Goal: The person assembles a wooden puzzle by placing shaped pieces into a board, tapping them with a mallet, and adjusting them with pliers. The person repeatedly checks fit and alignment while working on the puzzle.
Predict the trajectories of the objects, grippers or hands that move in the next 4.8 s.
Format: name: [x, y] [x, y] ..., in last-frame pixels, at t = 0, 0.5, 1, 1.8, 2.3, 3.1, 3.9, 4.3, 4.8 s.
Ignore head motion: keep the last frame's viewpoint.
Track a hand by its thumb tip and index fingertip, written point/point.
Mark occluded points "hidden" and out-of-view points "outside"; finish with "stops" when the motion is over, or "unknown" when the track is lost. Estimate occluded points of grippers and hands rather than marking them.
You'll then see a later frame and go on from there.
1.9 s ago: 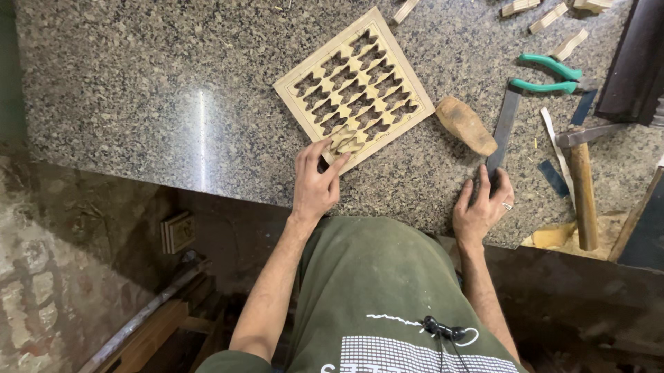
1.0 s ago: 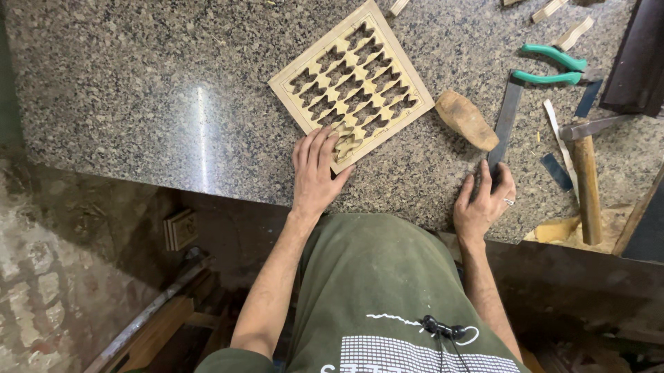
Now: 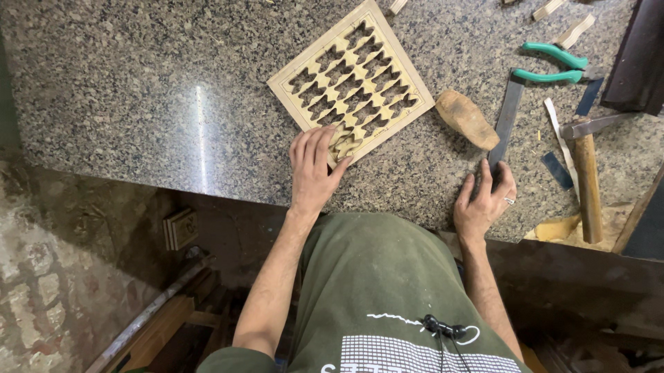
square wooden board with butterfly cutouts: [351, 85] [354, 88] [356, 93] [357, 98] [326, 88] [303, 81] [306, 87] [299, 91] [302, 97]
hammer with wooden handle: [587, 174] [587, 174] [587, 174] [587, 174] [577, 161] [394, 176] [360, 165] [367, 175] [341, 167]
left hand: [353, 160]/[332, 130] [364, 163]/[347, 124] [367, 163]/[353, 123] [364, 165]/[347, 125] [294, 126]/[282, 98] [252, 98]/[246, 89] [259, 103]/[245, 95] [257, 96]/[243, 92] [255, 116]/[241, 110]
right hand: [471, 177]/[485, 161] [470, 177]/[484, 162] [474, 179]/[490, 164] [562, 182]/[585, 173] [564, 177]/[583, 177] [394, 197]/[409, 187] [361, 176]/[368, 164] [355, 179]/[355, 159] [356, 189]/[364, 179]

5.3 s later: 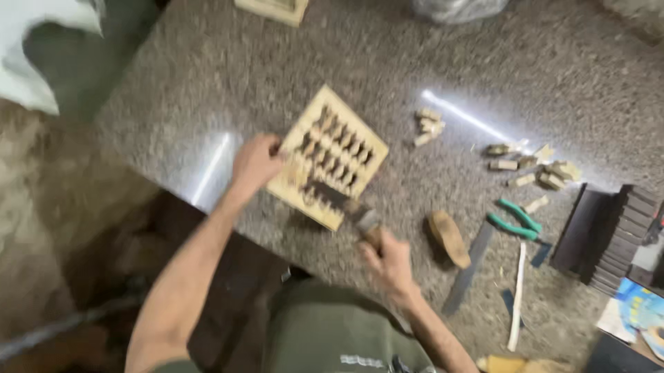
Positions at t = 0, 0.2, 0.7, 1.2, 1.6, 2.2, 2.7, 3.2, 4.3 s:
square wooden board with butterfly cutouts: [328, 157] [338, 144] [367, 134] [368, 163] [417, 176] [437, 167] [405, 141] [408, 153] [478, 181]
hammer with wooden handle: [368, 228] [413, 239] [415, 270] [433, 283] stops
rounded brown wooden block: [449, 238] [449, 238] [449, 238] [459, 204] [466, 216] [467, 208] [468, 200] [464, 207] hidden
green-handled pliers: [519, 223] [519, 223] [519, 223] [519, 223] [519, 223] [519, 223] [519, 223] [537, 205] [552, 144]
dark ribbed metal block: [607, 236] [607, 236] [607, 236] [607, 236] [607, 236] [607, 236] [607, 236] [607, 236] [580, 229]
left hand: [300, 145]/[293, 136] [297, 142]/[291, 131] [309, 153]/[314, 144] [314, 181]/[319, 174] [367, 186]/[370, 181] [390, 169]/[392, 166] [357, 164]/[361, 157] [358, 174]/[363, 168] [427, 191]/[429, 186]
right hand: [366, 230]/[376, 228] [403, 255]/[419, 247] [399, 272]/[415, 263] [464, 225]/[487, 209] [471, 221]/[479, 215] [519, 231]/[543, 219] [458, 229]/[489, 212] [541, 226]/[562, 210] [561, 244]/[612, 239]

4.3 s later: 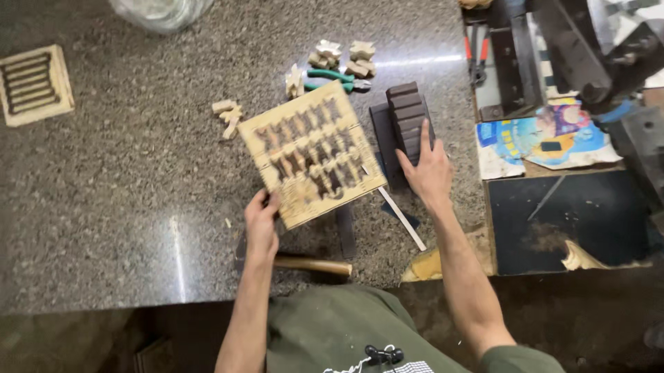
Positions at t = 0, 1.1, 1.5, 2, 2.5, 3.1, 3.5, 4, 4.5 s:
square wooden board with butterfly cutouts: [312, 154] [366, 151] [364, 150] [361, 149] [368, 147] [368, 147] [370, 144] [350, 136] [313, 145]
hammer with wooden handle: [293, 263] [293, 263] [293, 263] [293, 263] [293, 263] [303, 262] [413, 248] [381, 222] [365, 187]
rounded brown wooden block: hidden [298, 185] [309, 175] [307, 176] [305, 174] [305, 174] [305, 174] [305, 174] [267, 170]
dark ribbed metal block: [408, 130] [414, 185] stops
left hand: [276, 192]/[279, 186] [307, 183]/[278, 172] [309, 199]/[297, 173] [310, 192]/[298, 169] [272, 212]/[246, 196] [225, 231]/[225, 225] [349, 200]/[342, 196] [318, 178]/[317, 177] [287, 190]/[271, 175]
right hand: [403, 151]/[428, 120] [394, 203]/[397, 161] [388, 202]/[395, 161] [391, 204]/[391, 162] [359, 233]/[346, 211] [332, 284]/[325, 254] [423, 274]/[433, 255] [405, 252]/[412, 235] [400, 212]/[407, 188]

